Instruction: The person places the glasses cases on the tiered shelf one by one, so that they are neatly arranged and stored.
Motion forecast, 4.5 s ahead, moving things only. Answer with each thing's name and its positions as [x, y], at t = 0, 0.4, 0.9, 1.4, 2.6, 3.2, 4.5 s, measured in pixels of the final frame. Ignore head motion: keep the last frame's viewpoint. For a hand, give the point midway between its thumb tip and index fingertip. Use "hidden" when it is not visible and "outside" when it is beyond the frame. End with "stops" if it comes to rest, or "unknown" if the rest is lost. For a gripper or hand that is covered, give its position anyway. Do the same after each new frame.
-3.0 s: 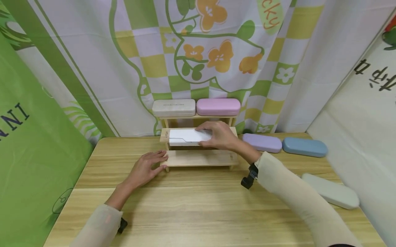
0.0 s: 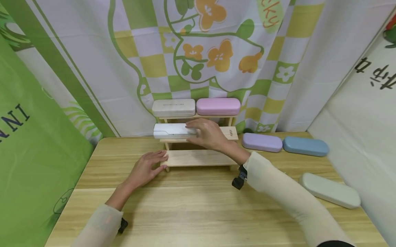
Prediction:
right hand: [189, 133] [201, 134] [217, 136] [234, 137] [260, 141] [263, 141] [264, 142]

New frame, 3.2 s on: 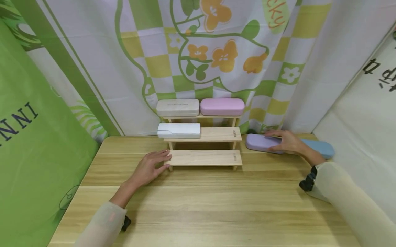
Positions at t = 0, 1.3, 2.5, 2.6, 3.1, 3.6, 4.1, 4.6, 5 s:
lavender glasses case: [266, 143] [266, 144] [267, 135] [265, 134] [256, 133] [245, 132] [236, 131] [229, 131] [226, 131]
right hand: [267, 143] [268, 143] [272, 135] [270, 135] [261, 133] [250, 133] [241, 132] [234, 131] [231, 132]

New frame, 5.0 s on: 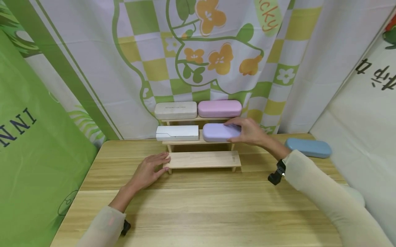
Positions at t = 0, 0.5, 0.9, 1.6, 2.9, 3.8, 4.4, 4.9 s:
right hand: [229, 133] [230, 134] [231, 133] [235, 134] [274, 149] [302, 165] [317, 175] [324, 182]

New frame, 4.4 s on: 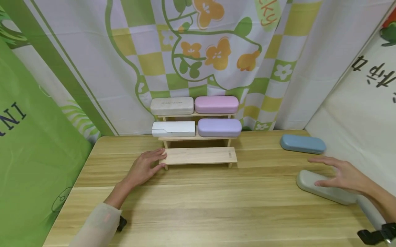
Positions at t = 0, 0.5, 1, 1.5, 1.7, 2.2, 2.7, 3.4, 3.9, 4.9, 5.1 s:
pale gray-green glasses case: [326, 187] [326, 187] [326, 187] [326, 187] [326, 187] [323, 183] [314, 177] [296, 168] [283, 164] [257, 163] [250, 163]
left hand: [169, 160] [169, 160] [169, 160] [169, 160] [169, 160] [169, 160] [169, 160] [168, 160] [167, 159] [162, 153] [163, 153]
right hand: [311, 170] [318, 178] [323, 183] [324, 183] [324, 183] [322, 180] [313, 175] [297, 167] [285, 164] [258, 162] [252, 162]

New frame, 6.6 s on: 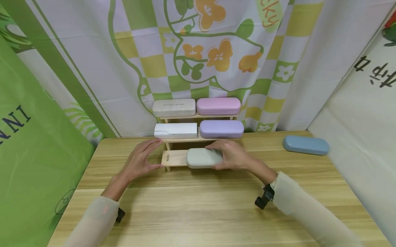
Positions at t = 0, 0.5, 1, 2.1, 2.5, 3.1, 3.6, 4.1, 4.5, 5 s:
pale gray-green glasses case: [209, 158] [198, 156] [190, 155] [181, 155] stops
right hand: [212, 157] [201, 156] [193, 155] [186, 154] [183, 154] [185, 156] [199, 158] [215, 157] [228, 159] [243, 158]

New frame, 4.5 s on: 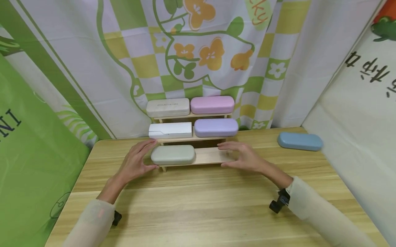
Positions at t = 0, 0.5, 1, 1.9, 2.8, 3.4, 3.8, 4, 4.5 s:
right hand: [223, 157] [238, 156] [254, 150] [284, 141] [295, 138] [300, 139] [302, 140] [301, 140] [301, 144]

